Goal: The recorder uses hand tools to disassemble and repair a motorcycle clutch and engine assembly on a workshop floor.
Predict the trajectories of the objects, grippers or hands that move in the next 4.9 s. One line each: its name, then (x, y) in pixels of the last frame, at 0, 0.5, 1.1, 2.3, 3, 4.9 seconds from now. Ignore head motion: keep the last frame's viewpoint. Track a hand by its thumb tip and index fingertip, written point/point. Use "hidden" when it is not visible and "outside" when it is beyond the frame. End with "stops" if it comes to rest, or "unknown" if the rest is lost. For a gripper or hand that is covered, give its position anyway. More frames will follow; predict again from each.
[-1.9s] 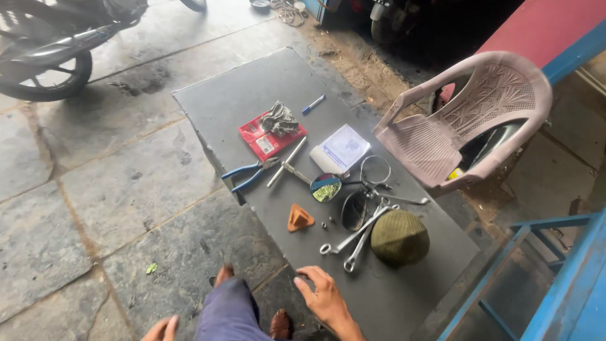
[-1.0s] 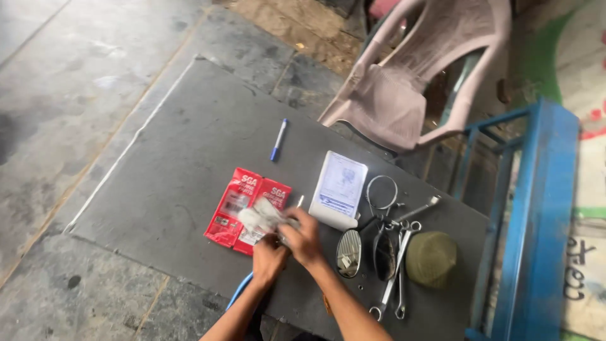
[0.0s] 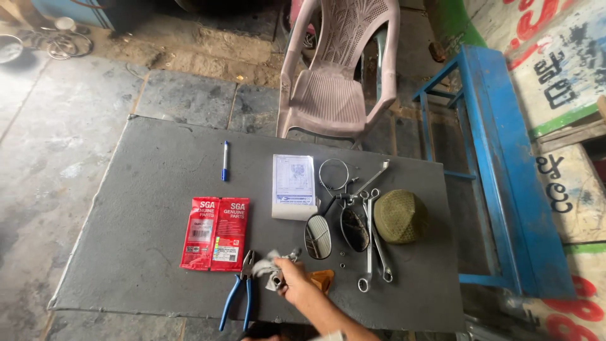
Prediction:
steel sliding T-handle wrench: (260, 295) (237, 311) outside outside outside hidden
grey cloth rag: (268, 269) (282, 327) outside outside outside hidden
steel socket extension bar: (285, 268) (274, 232) hidden hidden hidden hidden
left hand: (284, 335)/(282, 321) (235, 324)/(231, 328) outside outside outside unknown
right hand: (271, 259)/(271, 269) (312, 323)/(314, 319) outside outside outside unknown

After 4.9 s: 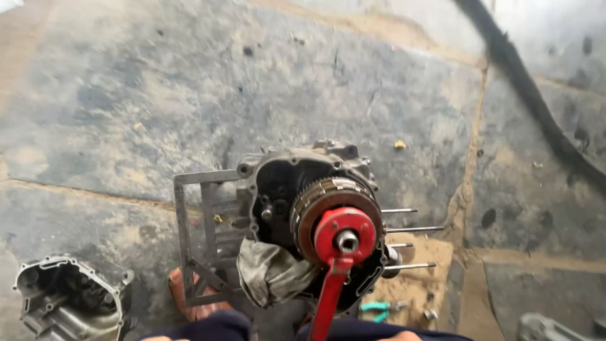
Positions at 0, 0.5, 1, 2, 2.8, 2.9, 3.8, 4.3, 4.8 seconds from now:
steel sliding T-handle wrench: hidden outside outside outside (388, 326) (382, 315) outside outside (327, 316)
red clutch holder tool: (334, 279) (334, 279) (334, 279) (334, 279) (334, 279) (334, 279) (334, 279) (334, 279) (323, 301)

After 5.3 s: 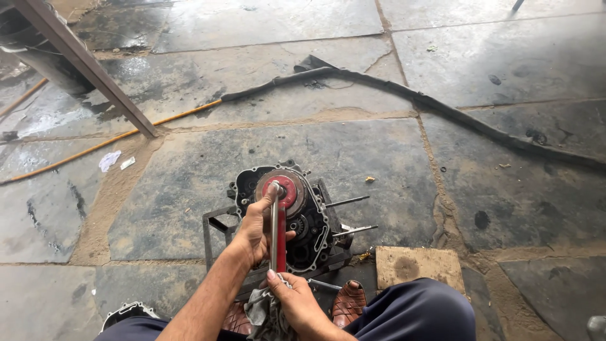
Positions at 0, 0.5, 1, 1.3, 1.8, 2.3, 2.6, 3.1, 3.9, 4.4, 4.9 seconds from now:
steel sliding T-handle wrench: (275, 237) (282, 238) (290, 230) (295, 227) (299, 229) (297, 220) (301, 216) (311, 211) (275, 205) (294, 253) (282, 250)
grey cloth rag: (265, 311) (283, 310) (318, 272) (326, 265) (351, 258) (353, 246) (357, 236) (347, 236) (286, 208) (285, 199) (281, 206)
red clutch holder tool: (282, 242) (276, 244) (292, 233) (298, 229) (301, 230) (300, 226) (301, 221) (311, 218) (303, 209) (310, 217) (291, 203)
motorcycle engine and clutch assembly: (284, 220) (284, 220) (278, 213) (273, 216) (273, 216) (274, 217) (278, 215) (286, 214) (278, 213) stops
left hand: (268, 186)/(284, 214) (273, 185)/(285, 206) (290, 254)/(328, 264) (303, 251)/(348, 253) (309, 249)/(343, 251) (315, 245)/(350, 245) (314, 242)/(356, 236) (323, 239)/(359, 228) (327, 236)/(353, 225) (323, 236)/(339, 228) (317, 234)/(336, 228)
right hand: (270, 273)/(263, 289) (283, 270)/(278, 284) (307, 264)/(317, 262) (314, 252)/(328, 256) (322, 261)/(355, 265) (332, 255)/(328, 231) (329, 235)/(337, 236) (336, 233)/(348, 239) (267, 214)/(284, 191) (269, 183)/(283, 186) (265, 187)/(282, 190)

